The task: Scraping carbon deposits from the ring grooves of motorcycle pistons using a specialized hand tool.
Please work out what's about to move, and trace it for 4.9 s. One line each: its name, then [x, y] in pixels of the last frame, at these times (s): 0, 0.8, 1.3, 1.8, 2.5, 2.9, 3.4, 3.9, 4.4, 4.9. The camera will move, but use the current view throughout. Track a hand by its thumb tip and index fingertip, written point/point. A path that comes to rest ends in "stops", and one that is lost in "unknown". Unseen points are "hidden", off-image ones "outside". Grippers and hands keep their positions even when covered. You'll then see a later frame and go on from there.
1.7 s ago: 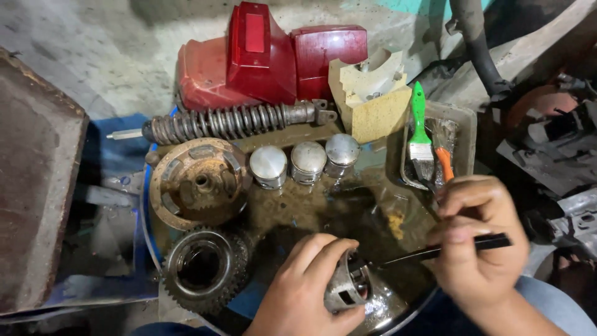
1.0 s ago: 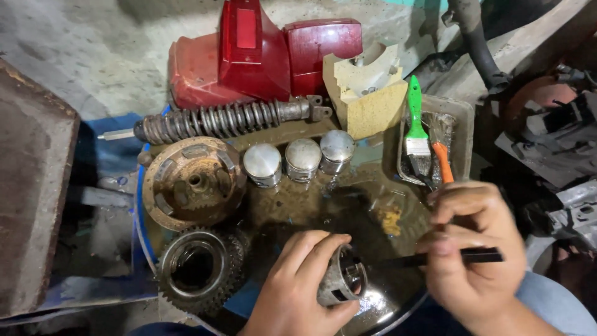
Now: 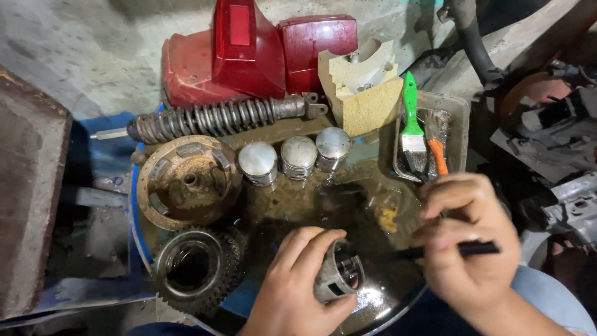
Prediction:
metal piston: [338, 273] [337, 272] [332, 275] [334, 269] [334, 270] [334, 270] [327, 272] [333, 276] [329, 273] [327, 282]
black wire brush: [415, 253] [396, 252] [393, 260] [414, 239] [406, 245] [408, 244] [407, 272] [412, 274] [400, 305] [391, 308]
left hand: [348, 293]/[344, 235] [345, 288]/[341, 232] [343, 288]/[334, 238] [343, 284]/[339, 231] [345, 286]/[340, 231] [343, 287]/[339, 232] [344, 283]/[331, 236] [350, 283]/[336, 238] [340, 286]/[335, 236] [339, 302]/[349, 252]
right hand: [440, 238]/[416, 242] [413, 234]/[407, 237] [378, 248]/[384, 256] [435, 209]/[414, 225] [429, 222]/[415, 231] [428, 215]/[402, 230] [386, 263]/[392, 271] [425, 271]/[431, 262] [394, 310]/[419, 297] outside/[414, 313]

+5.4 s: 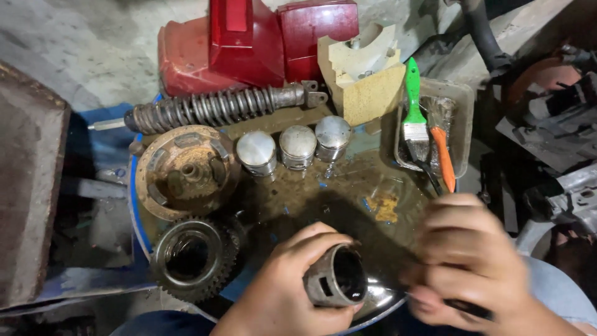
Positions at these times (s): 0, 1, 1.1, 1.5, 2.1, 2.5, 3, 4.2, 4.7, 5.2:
metal piston: [334, 277] [333, 273] [331, 273] [331, 278] [327, 275] [327, 276] [328, 269] [317, 269] [306, 248] [331, 303]
black wire brush: [415, 295] [426, 278] [394, 294] [407, 296] [388, 304] [384, 302] [428, 293] [458, 201] [456, 205] [455, 212]
left hand: [358, 300]/[354, 247] [356, 296]/[351, 241] [348, 295]/[349, 244] [353, 300]/[353, 253] [349, 299]/[345, 249] [344, 298]/[347, 248] [346, 291]/[347, 247] [346, 292]/[341, 238] [334, 260]/[318, 216] [322, 317]/[338, 261]
right hand: [413, 297]/[409, 277] [427, 280]/[411, 266] [394, 293]/[401, 280] [405, 302]/[426, 285] [390, 318]/[400, 292] [387, 322]/[400, 299] [454, 325]/[429, 282] [530, 191]/[481, 198] [524, 191]/[471, 200] [515, 203]/[462, 204]

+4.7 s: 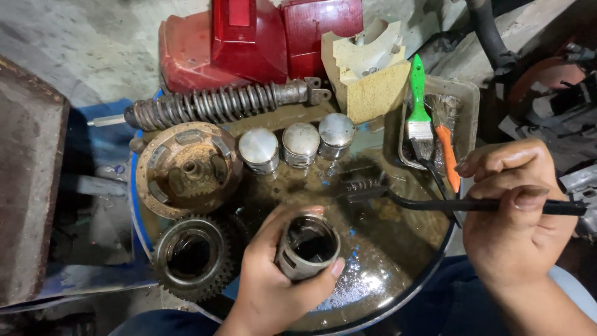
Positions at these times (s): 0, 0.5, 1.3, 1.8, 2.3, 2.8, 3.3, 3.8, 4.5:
metal piston: [308, 247] [335, 305] [322, 263] [333, 259] [331, 255] [333, 251] [314, 246] [298, 257] [318, 230]
black wire brush: [462, 205] [461, 212] [467, 222] [397, 232] [370, 230] [397, 213] [426, 195] [451, 212] [446, 212]
left hand: [336, 260]/[321, 215] [326, 319]/[341, 261] [334, 266]/[321, 225] [339, 265]/[330, 224] [335, 273]/[332, 221] [334, 271]/[332, 217] [324, 264]/[311, 206] [306, 288]/[305, 222] [314, 268]/[314, 209]
right hand: [533, 191]/[477, 200] [525, 203]/[468, 204] [535, 189]/[487, 219] [423, 202]/[413, 225] [375, 202]/[372, 241] [416, 173]/[416, 209] [454, 158]/[454, 206] [477, 177]/[477, 220] [460, 182]/[446, 205]

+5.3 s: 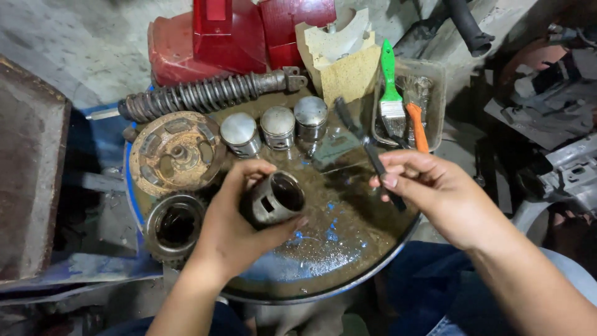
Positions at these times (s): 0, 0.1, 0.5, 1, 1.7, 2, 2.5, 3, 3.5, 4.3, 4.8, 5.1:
metal piston: [276, 199] [277, 201] [280, 199] [286, 226] [304, 219] [309, 223] [310, 230] [311, 227] [308, 223] [303, 221] [309, 223] [303, 220]
black wire brush: [371, 154] [358, 164] [368, 166] [363, 168] [344, 204] [341, 205] [331, 213] [340, 207] [330, 209] [342, 195] [328, 209] [332, 205]
left hand: [302, 221]/[274, 178] [302, 222]/[274, 182] [298, 223]/[286, 177] [267, 188]/[295, 190] [310, 204]/[317, 200] [333, 255]/[315, 198] [323, 251]/[314, 201] [320, 249]/[312, 198] [315, 243]/[307, 196] [313, 242]/[302, 193] [320, 244]/[310, 206] [313, 241]/[303, 191]
right hand: [387, 180]/[375, 164] [381, 182]/[371, 172] [379, 176]/[375, 165] [378, 174]/[372, 167] [344, 215]/[348, 201] [340, 213]/[345, 199] [328, 220]/[335, 206] [338, 212]/[346, 197] [328, 213]/[335, 203] [345, 201]/[349, 187] [328, 217]/[332, 205] [334, 212]/[335, 196]

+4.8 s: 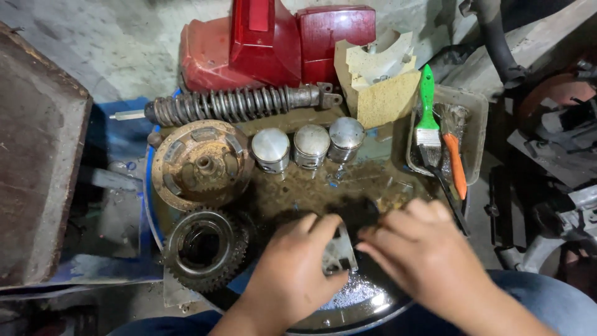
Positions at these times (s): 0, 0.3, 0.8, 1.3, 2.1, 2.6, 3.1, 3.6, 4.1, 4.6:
metal piston: [336, 250] [330, 246] [331, 247] [335, 244] [331, 241] [336, 242] [334, 245] [334, 237] stops
black wire brush: [360, 239] [366, 236] [366, 232] [359, 238] [367, 228] [365, 231] [363, 233] [367, 224] [354, 236] [370, 221]
left hand: [347, 274]/[338, 232] [339, 270]/[332, 215] [338, 269]/[335, 220] [345, 270]/[336, 221] [339, 263]/[331, 213] [348, 263]/[334, 215] [345, 267]/[333, 221] [347, 259]/[333, 213] [344, 262]/[331, 219] [343, 262]/[329, 209]
right hand: [360, 248]/[365, 235] [367, 243]/[371, 227] [369, 244]/[374, 226] [359, 246]/[365, 233] [371, 238]/[375, 222] [363, 242]/[370, 224] [362, 246]/[367, 229] [369, 236]/[372, 218] [356, 246]/[358, 234] [374, 230]/[371, 214]

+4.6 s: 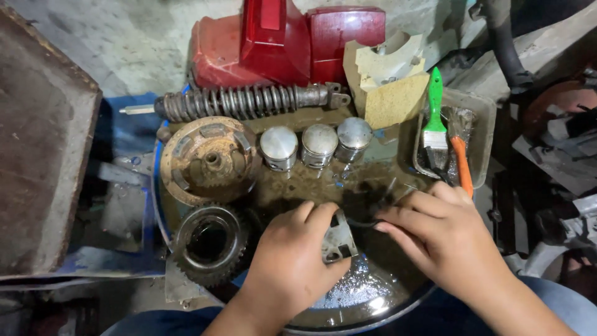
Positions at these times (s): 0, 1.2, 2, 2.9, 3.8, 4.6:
metal piston: [336, 238] [341, 239] [342, 235] [343, 235] [338, 225] [342, 225]
black wire brush: [376, 221] [362, 233] [373, 220] [363, 230] [385, 204] [373, 215]
left hand: [348, 261]/[335, 209] [351, 261]/[339, 214] [356, 256]/[342, 213] [354, 254]/[342, 209] [351, 243]/[333, 193] [356, 245]/[337, 201]
right hand: [380, 230]/[377, 214] [360, 244]/[364, 230] [374, 232]/[376, 212] [362, 236]/[363, 226] [389, 213]/[392, 201] [372, 226]/[376, 212]

